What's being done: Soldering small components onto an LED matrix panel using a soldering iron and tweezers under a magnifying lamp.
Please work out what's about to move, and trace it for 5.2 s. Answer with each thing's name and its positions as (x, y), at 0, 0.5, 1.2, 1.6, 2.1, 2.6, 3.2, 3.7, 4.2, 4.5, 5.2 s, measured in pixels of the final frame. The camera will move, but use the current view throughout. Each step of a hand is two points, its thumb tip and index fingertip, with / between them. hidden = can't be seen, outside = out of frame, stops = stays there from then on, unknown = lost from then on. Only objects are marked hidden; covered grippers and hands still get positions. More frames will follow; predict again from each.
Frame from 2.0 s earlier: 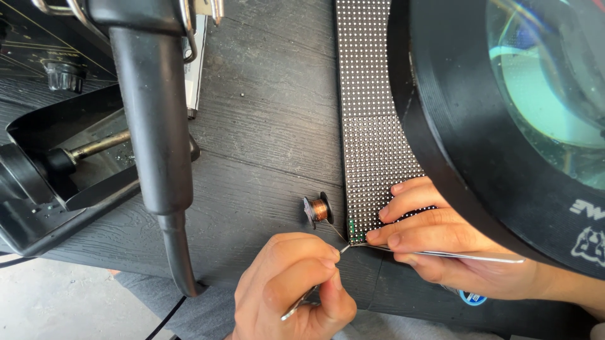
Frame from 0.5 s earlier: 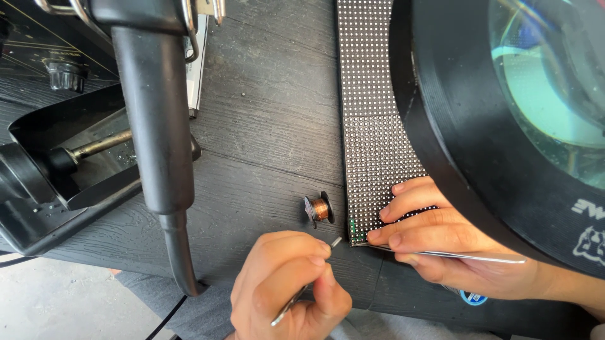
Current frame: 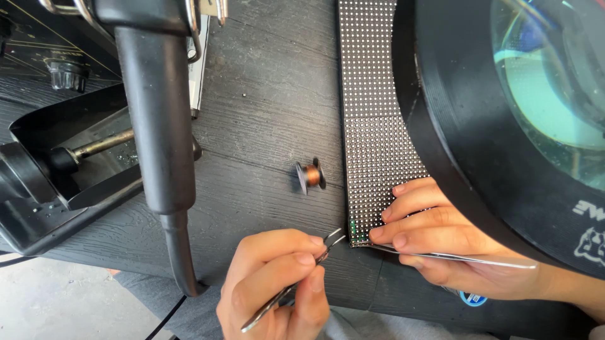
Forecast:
black-handled curved tweezers: (287, 288) (285, 289) (298, 287) (299, 289) (300, 288) (301, 288) (299, 289) (300, 289) stops
small spool of copper wire: (310, 176) (293, 119) hidden hidden hidden hidden hidden hidden hidden hidden hidden
left hand: (313, 270)/(305, 262) (320, 260)/(310, 278) (326, 253)/(322, 276) (325, 253)/(324, 278) (327, 254)/(325, 279) (326, 254)/(324, 277) (328, 253)/(321, 280) (327, 252)/(324, 281) stops

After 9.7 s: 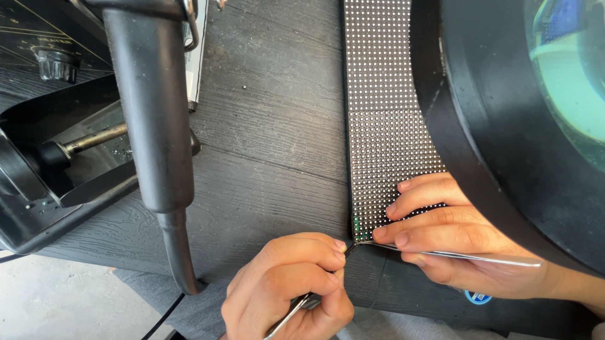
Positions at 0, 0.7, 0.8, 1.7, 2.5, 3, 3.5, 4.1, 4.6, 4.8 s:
black-handled curved tweezers: (308, 296) (309, 296) (309, 296) (307, 297) (308, 298) (319, 299) stops
left hand: (331, 256)/(331, 287) (331, 255)/(332, 287) (331, 255)/(332, 287) (336, 255)/(331, 290) (339, 258)/(332, 290) stops

